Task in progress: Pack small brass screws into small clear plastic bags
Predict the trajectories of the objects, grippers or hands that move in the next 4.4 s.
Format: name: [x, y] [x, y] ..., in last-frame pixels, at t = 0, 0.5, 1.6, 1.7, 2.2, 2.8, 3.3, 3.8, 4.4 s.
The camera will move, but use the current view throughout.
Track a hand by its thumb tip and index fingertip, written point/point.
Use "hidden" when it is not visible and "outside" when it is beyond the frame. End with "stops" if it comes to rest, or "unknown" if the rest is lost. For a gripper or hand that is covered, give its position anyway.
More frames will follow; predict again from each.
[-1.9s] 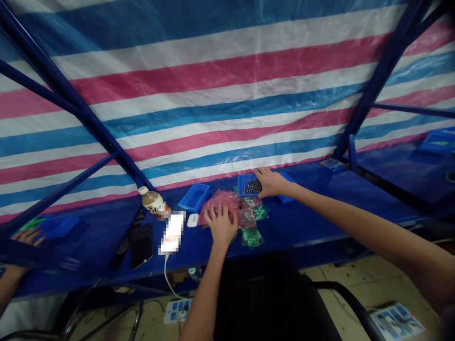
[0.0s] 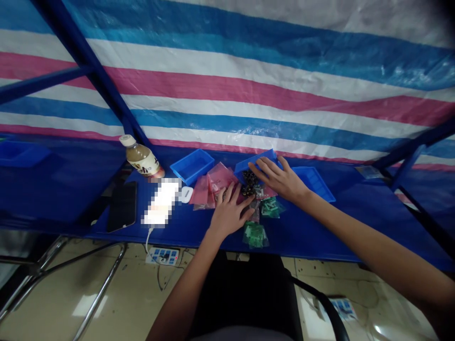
small blue plastic tray: [255, 165] [256, 170] [260, 167] [265, 166] [234, 149] [242, 154] stops
left hand: [253, 210]/[256, 196] [252, 210]/[255, 198] [244, 207]/[246, 200] [244, 207]/[245, 201] [243, 208]/[244, 201] [237, 202]/[241, 196] [225, 198]/[226, 188] [219, 196]/[216, 185] [221, 196]/[217, 186]
right hand: [270, 177]/[250, 166] [268, 188]/[251, 180] [270, 185]/[255, 180] [272, 182]/[258, 174] [240, 160]/[239, 133] [272, 178]/[272, 168] [270, 195]/[275, 193] [277, 194]/[277, 194] [287, 196]/[284, 193]

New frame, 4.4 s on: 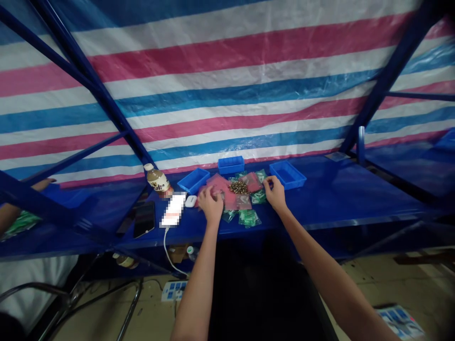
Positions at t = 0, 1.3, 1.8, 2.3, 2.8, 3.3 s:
bunch of pink plastic bags: [217, 190] [207, 208] stops
left hand: [216, 193]/[213, 187] [236, 201]/[242, 195] [234, 199]/[238, 191] [221, 196]/[220, 188] [223, 198]/[224, 194] [223, 210]/[226, 203]
right hand: [265, 182]/[263, 181] [247, 199]/[242, 195] [251, 198]/[244, 193] [271, 189]/[266, 185] [284, 186]/[284, 180] [273, 216]/[272, 206]

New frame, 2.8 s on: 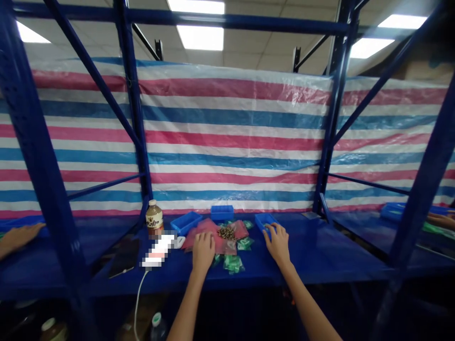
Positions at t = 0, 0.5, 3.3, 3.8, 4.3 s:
left hand: [212, 238]/[213, 235] [211, 250]/[215, 244] unknown
right hand: [265, 232]/[266, 227] [257, 263]/[257, 253] unknown

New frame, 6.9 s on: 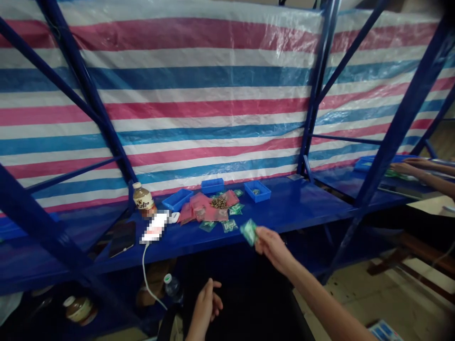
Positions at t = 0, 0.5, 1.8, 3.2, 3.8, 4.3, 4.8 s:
small clear bag with green contents: [249, 231] [273, 208] hidden [231, 243] [236, 294] [234, 288] [232, 284]
left hand: [211, 278]/[220, 287] [223, 288]/[226, 299] [221, 312]/[224, 313] [224, 296]/[228, 293] [234, 296]/[232, 295] [230, 291]/[226, 292] [234, 292]/[232, 292]
right hand: [258, 230]/[257, 239] [254, 259]/[249, 268] [258, 210]/[260, 197] [238, 248]/[230, 242] [236, 293]/[233, 283] [243, 278]/[232, 283] [238, 292]/[235, 271]

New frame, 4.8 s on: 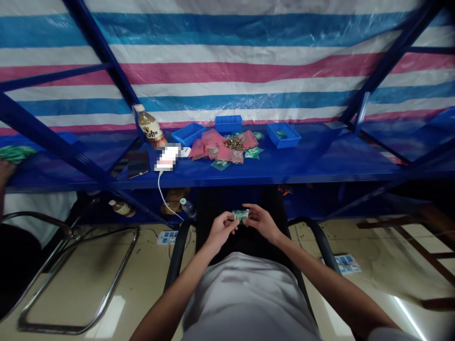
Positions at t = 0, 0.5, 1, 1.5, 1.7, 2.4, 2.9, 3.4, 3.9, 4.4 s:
small clear bag with green contents: [240, 215] [238, 219] [245, 221] [234, 230] [246, 212] [247, 215] [246, 219] [245, 217] [239, 218] [242, 207]
left hand: [241, 221]/[238, 220] [235, 220]/[233, 224] [226, 215]/[228, 205] [227, 216]/[230, 212] [228, 220]/[230, 219] [233, 226]/[234, 229] [236, 238]/[234, 233] [238, 218]/[238, 215] [236, 221]/[239, 217] [230, 217]/[228, 199]
right hand: [245, 221]/[243, 206] [248, 216]/[242, 221] [246, 221]/[243, 223] [235, 228]/[236, 231] [248, 211]/[248, 214] [253, 217]/[248, 220] [247, 235]/[246, 227] [248, 220]/[244, 204] [247, 220]/[244, 221] [250, 212]/[245, 207]

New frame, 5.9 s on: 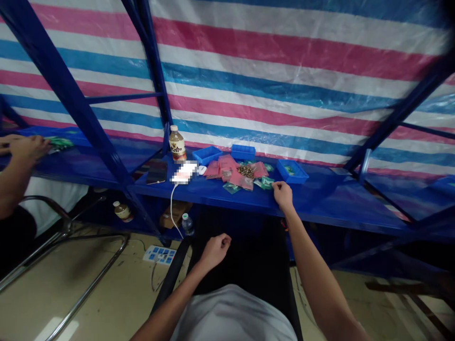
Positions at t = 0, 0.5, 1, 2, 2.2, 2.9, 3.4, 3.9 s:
small clear bag with green contents: [265, 183] [239, 258] [243, 252] [260, 227] [295, 172] [289, 169] stops
small pink plastic bag: [259, 170] [259, 170] [259, 170] [259, 170] [259, 170] [259, 170] [258, 169] [240, 243]
left hand: [227, 243]/[232, 242] [235, 238]/[239, 252] [244, 252]/[240, 255] [231, 238]/[236, 231] [228, 235]/[232, 229] [224, 234]/[229, 231] [228, 238]/[233, 237] [240, 248]/[239, 248]
right hand: [272, 181]/[273, 185] [245, 254]/[246, 247] [247, 250]/[245, 252] [267, 230]/[265, 221] [298, 183]/[298, 176] [242, 186]/[241, 180] [267, 169]/[265, 170] [252, 245]/[249, 248]

